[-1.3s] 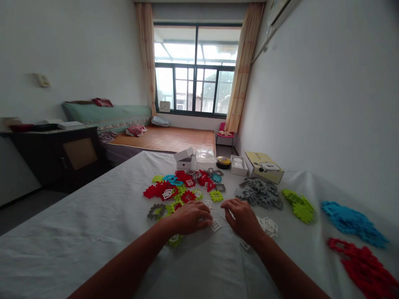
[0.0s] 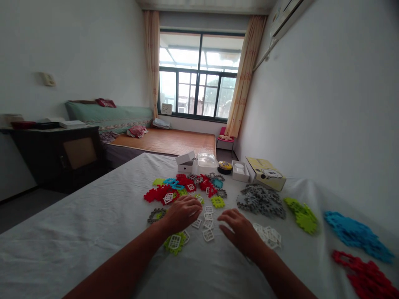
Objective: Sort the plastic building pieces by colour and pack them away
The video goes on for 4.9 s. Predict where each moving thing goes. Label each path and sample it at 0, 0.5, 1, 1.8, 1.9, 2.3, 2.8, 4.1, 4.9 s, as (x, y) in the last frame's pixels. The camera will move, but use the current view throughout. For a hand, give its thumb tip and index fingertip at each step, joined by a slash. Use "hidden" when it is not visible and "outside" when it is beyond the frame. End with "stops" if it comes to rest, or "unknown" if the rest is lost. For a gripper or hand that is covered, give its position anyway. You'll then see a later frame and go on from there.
white window tile: (209, 236) (211, 228) (235, 221) hidden hidden hidden hidden hidden hidden
white window tile: (209, 217) (209, 217) (209, 217) (209, 217) (209, 217) (209, 217) hidden (207, 224) (233, 222)
right hand: (222, 227)/(218, 223) (213, 235)/(210, 236) (233, 219)/(228, 217) (216, 227)/(211, 226) (219, 224)/(215, 222) (238, 218)/(238, 220) (213, 231)/(205, 228) (211, 234)/(203, 230) (233, 219)/(235, 223)

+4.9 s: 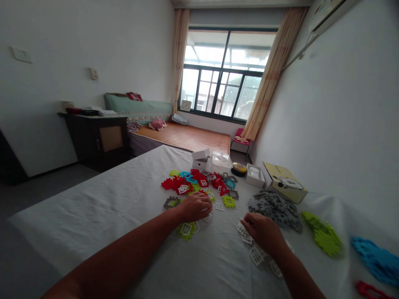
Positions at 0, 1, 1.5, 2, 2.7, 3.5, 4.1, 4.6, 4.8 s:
white window tile: (208, 217) (215, 228) (246, 222) hidden hidden hidden hidden hidden hidden
white window tile: (195, 227) (195, 227) (195, 227) (195, 227) (212, 230) (214, 232) (224, 221) hidden hidden
lime green square frame: (186, 230) (186, 230) (186, 230) (186, 230) (204, 232) stops
left hand: (211, 210)/(211, 212) (211, 209)/(211, 211) (210, 209)/(210, 211) (210, 208)/(209, 209) (209, 208)/(209, 209) (210, 208)/(210, 210) (210, 208)/(209, 209) (207, 200)/(206, 201) (206, 199)/(208, 197)
right hand: (243, 220)/(245, 225) (219, 233)/(215, 231) (249, 222)/(246, 223) (207, 249)/(200, 225) (214, 236)/(211, 236) (215, 236)/(210, 225) (225, 224)/(220, 221) (241, 218)/(239, 215) (237, 217)/(234, 216)

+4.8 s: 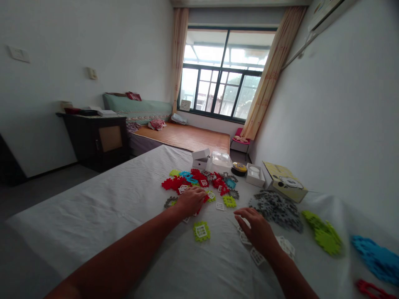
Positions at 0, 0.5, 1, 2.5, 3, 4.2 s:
white window tile: (220, 206) (226, 217) (228, 217) hidden hidden hidden
white window tile: (201, 231) (201, 231) (201, 231) (201, 231) (201, 231) (209, 219)
white window tile: (211, 195) (217, 212) (217, 215) (229, 209) (247, 221) hidden
lime green square frame: (211, 198) (217, 215) stops
left hand: (207, 199)/(209, 196) (215, 215)/(219, 211) (209, 202)/(210, 203) (204, 197)/(206, 199) stops
right hand: (237, 217)/(234, 216) (234, 217)/(229, 216) (228, 221)/(225, 218) (231, 215)/(226, 212) (239, 216)/(236, 216) (211, 231)/(206, 222)

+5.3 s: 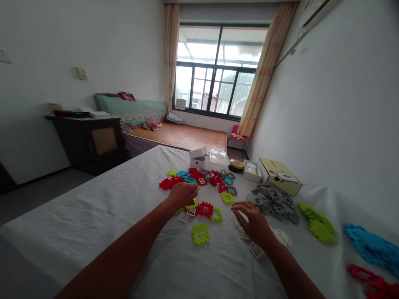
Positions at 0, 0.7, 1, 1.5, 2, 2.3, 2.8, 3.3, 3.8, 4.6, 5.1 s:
white window tile: (183, 217) (183, 217) (183, 217) (183, 217) (183, 217) (183, 217) (183, 217) (183, 217) (183, 217) (181, 245) (209, 215)
white window tile: (191, 212) (204, 211) (203, 211) hidden hidden hidden hidden (233, 207) hidden hidden hidden
red square frame: (205, 208) (213, 205) (213, 205) (212, 206) (211, 202) (209, 203) (217, 201) (213, 205) stops
left hand: (197, 190)/(195, 194) (203, 193)/(201, 195) (203, 194)/(200, 199) stops
right hand: (236, 212)/(232, 211) (214, 222)/(205, 213) (213, 226)/(202, 217) (213, 224)/(202, 214) (214, 222)/(202, 212) (216, 220)/(204, 210) (211, 219)/(205, 209) (230, 207)/(225, 204) (233, 211)/(228, 207) (187, 261)/(185, 259) (212, 225)/(207, 224)

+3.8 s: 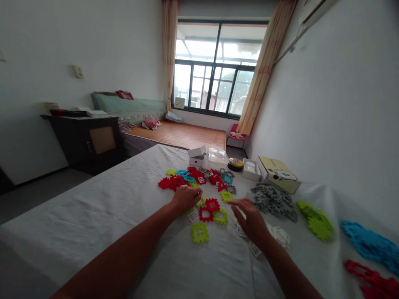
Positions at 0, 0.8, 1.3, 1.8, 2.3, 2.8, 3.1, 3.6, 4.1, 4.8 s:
white window tile: (193, 216) (179, 245) (207, 214) (273, 226) hidden hidden hidden hidden hidden hidden
red square frame: (212, 204) (212, 204) (212, 204) (212, 204) (212, 204) (209, 205) (232, 200) (395, 285) hidden hidden
left hand: (201, 194)/(199, 197) (201, 194)/(199, 197) (202, 195)/(200, 198) (209, 208)/(206, 212) (204, 198)/(206, 199) (204, 196)/(205, 197) (204, 196)/(205, 196) (204, 195)/(205, 194) (201, 193)/(200, 194) (201, 193)/(201, 195)
right hand: (232, 210)/(227, 206) (186, 260)/(184, 258) (211, 224)/(205, 223) (275, 222)/(268, 219) (236, 225)/(233, 218) (211, 212)/(210, 210) (236, 205)/(233, 204) (393, 280)/(391, 276) (219, 226)/(214, 224) (208, 213)/(205, 211)

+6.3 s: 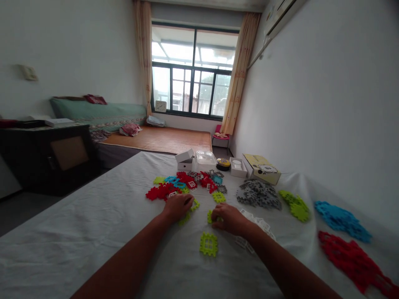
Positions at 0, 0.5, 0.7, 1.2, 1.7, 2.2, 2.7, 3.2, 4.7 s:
lime green square frame: (209, 244) (209, 244) (209, 244) (209, 244) (212, 233) (302, 199) hidden hidden hidden
lime green square frame: (214, 217) (295, 197) (306, 206) hidden hidden hidden hidden hidden hidden
left hand: (192, 199)/(191, 204) (192, 199)/(193, 202) (192, 199)/(193, 202) (193, 199)/(192, 203) (193, 200)/(192, 203) (193, 199)/(193, 201) (192, 196)/(193, 199) (188, 192)/(189, 193) (184, 186)/(186, 190)
right hand: (216, 223)/(213, 224) (295, 194)/(292, 195) (311, 202)/(309, 205) (266, 199)/(262, 197) (214, 235)/(210, 237) (305, 193)/(304, 195) (267, 187)/(265, 186) (215, 200)/(218, 195) (273, 189)/(270, 186)

